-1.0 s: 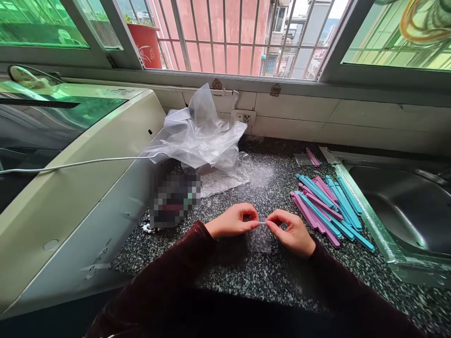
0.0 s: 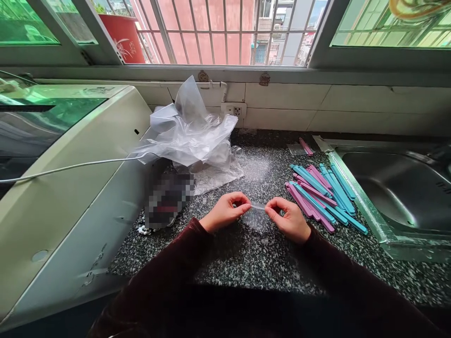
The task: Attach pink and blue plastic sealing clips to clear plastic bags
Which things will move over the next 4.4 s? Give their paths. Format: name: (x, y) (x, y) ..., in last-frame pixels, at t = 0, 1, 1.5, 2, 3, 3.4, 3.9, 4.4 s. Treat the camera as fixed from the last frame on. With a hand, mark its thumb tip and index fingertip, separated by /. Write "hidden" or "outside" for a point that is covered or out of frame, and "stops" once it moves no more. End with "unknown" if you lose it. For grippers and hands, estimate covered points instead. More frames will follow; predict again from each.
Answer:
small clear plastic bag: (257, 219) (256, 220) (255, 220) (255, 220) (256, 216) (262, 207) (259, 211) (252, 199)
left hand: (252, 205)/(249, 209) (252, 208)/(251, 210) (253, 210)/(252, 210) (255, 212)/(254, 211) (254, 205)/(251, 208) (257, 211)/(251, 215) (259, 212)/(251, 217) (251, 197)/(245, 206)
right hand: (265, 207)/(267, 212) (263, 210)/(264, 214) (263, 209)/(265, 214) (261, 210)/(263, 216) (264, 208)/(266, 212) (270, 202)/(274, 208) (261, 208)/(262, 208) (281, 196)/(279, 197)

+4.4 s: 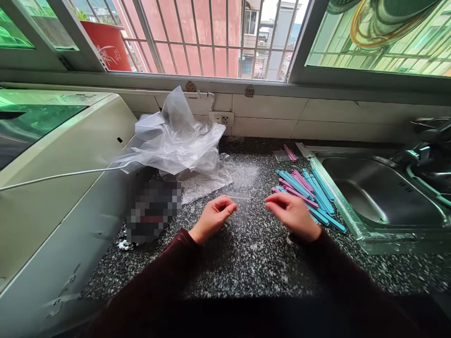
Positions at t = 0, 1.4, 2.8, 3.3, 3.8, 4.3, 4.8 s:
small clear plastic bag: (240, 206) (232, 201) (222, 210) (226, 212) (224, 213) (230, 212) (230, 211)
pink sealing clip: hidden (260, 201) (241, 198) (238, 198) (234, 199) (236, 205) (235, 206)
left hand: (238, 204)/(233, 212) (232, 199)/(230, 205) (224, 193)/(223, 198) (213, 184)/(227, 203) (206, 186)/(227, 206) (224, 192)/(227, 212) (222, 193)/(229, 211)
right hand: (267, 201)/(265, 202) (256, 196)/(257, 204) (259, 201)/(257, 200) (253, 203)/(254, 201) (251, 207)/(251, 204) (250, 208)/(248, 205) (250, 209)/(247, 209)

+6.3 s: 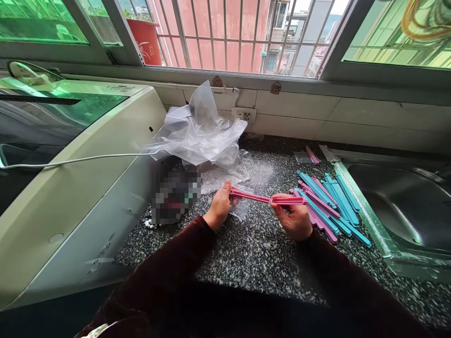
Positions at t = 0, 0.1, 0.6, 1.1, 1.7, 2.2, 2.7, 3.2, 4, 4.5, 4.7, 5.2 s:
small clear plastic bag: (240, 205) (240, 205) (240, 204) (240, 204) (249, 200) (248, 202) (249, 202) (251, 202) (250, 200) (251, 204) stops
pink sealing clip: (268, 199) (270, 200) (272, 201) (270, 202) (283, 190) (266, 200) (263, 201) (259, 196) (253, 194) (250, 195) stops
left hand: (229, 178)/(237, 196) (229, 177)/(236, 195) (227, 174)/(235, 190) (231, 177)/(236, 196) (251, 198)/(249, 196) (249, 191)/(248, 196) (246, 190)/(243, 197) (247, 190)/(242, 207) (247, 194)/(243, 209) (251, 196)/(247, 208) (251, 198)/(250, 205) (252, 200)/(254, 203)
right hand: (274, 205)/(271, 201) (273, 205)/(272, 200) (273, 205)/(274, 200) (270, 205)/(270, 202) (282, 192)/(282, 191) (267, 204)/(266, 202) (268, 207)/(268, 204) (272, 203)/(268, 199) (272, 205)/(269, 198) (271, 206)/(266, 198) (270, 206)/(264, 198) (269, 206)/(262, 198)

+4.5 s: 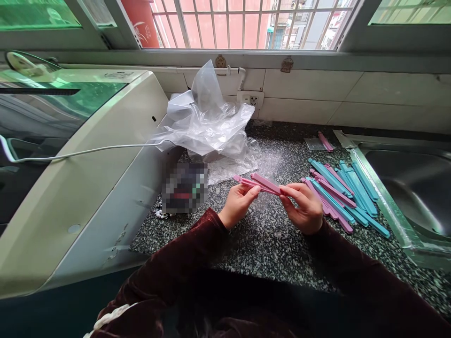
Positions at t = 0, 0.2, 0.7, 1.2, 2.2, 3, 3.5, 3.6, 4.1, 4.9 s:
small clear plastic bag: (261, 194) (262, 195) (263, 195) (262, 196) (258, 201) (263, 198) (263, 199) (268, 192) (303, 160) (312, 144)
pink sealing clip: (260, 185) (261, 185) (259, 185) (259, 185) (262, 192) (265, 188) (265, 189) (267, 182) (303, 156) (322, 140)
left hand: (261, 186)/(257, 198) (262, 188)/(260, 195) (263, 190)/(264, 193) (265, 191)/(262, 194) (259, 184)/(255, 191) (258, 181)/(254, 191) (261, 184)/(256, 189) (267, 192)/(262, 194) (302, 172)/(296, 179) (279, 121)/(275, 122)
right hand: (283, 196)/(278, 188) (282, 196)/(276, 188) (281, 197)/(273, 187) (280, 197)/(272, 187) (272, 201)/(274, 205) (279, 195)/(280, 197) (275, 198)/(277, 199) (280, 194)/(281, 195) (313, 166)/(315, 170) (319, 146)/(322, 150)

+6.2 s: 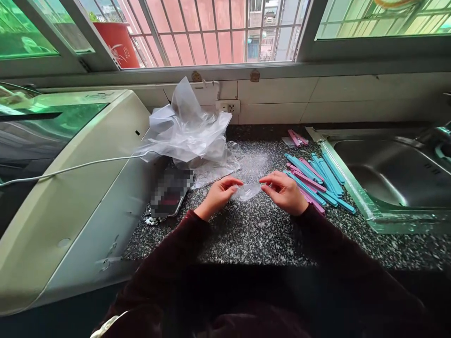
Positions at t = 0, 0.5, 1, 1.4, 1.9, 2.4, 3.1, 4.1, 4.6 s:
small clear plastic bag: (247, 192) (242, 194) (244, 195) (247, 185) (250, 187) (249, 182) (249, 178) (248, 183) (246, 182)
left hand: (236, 186)/(242, 185) (234, 187)/(241, 186) (236, 187)/(245, 188) (232, 181)/(234, 182) (244, 190)/(243, 190) (234, 179)/(234, 185) (236, 181)/(237, 183) (236, 181)/(230, 189) (231, 177)/(228, 186)
right hand: (261, 186)/(258, 183) (254, 194)/(250, 195) (255, 192)/(256, 196) (262, 186)/(263, 190) (260, 187)/(261, 190) (268, 183)/(267, 186) (270, 180)/(268, 179) (267, 184)/(266, 187) (263, 187)/(264, 185)

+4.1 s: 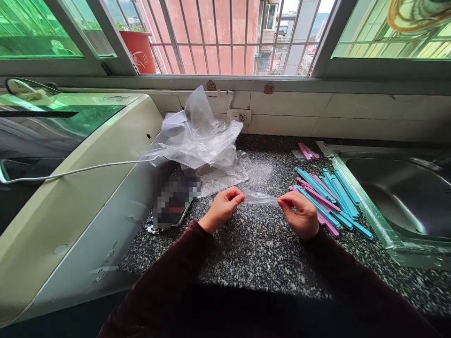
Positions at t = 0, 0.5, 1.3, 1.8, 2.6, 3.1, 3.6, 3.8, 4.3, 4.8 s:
small clear plastic bag: (259, 198) (257, 196) (257, 193) (257, 201) (251, 215) (256, 208) (258, 217) (263, 212) (258, 226) (256, 218)
left hand: (246, 195)/(240, 203) (241, 191)/(237, 200) (242, 191)/(238, 199) (257, 203)/(258, 190) (252, 198)/(249, 204) (248, 198)/(245, 203) (254, 208)/(249, 213) (252, 204)/(248, 207) (256, 211)/(249, 214) (250, 204)/(246, 210)
right hand: (280, 200)/(278, 204) (275, 203)/(276, 201) (275, 203)/(275, 203) (272, 207)/(273, 215) (268, 211)/(269, 215) (275, 205)/(276, 212) (273, 205)/(275, 211) (280, 200)/(279, 204) (267, 213)/(270, 219) (267, 211)/(269, 216)

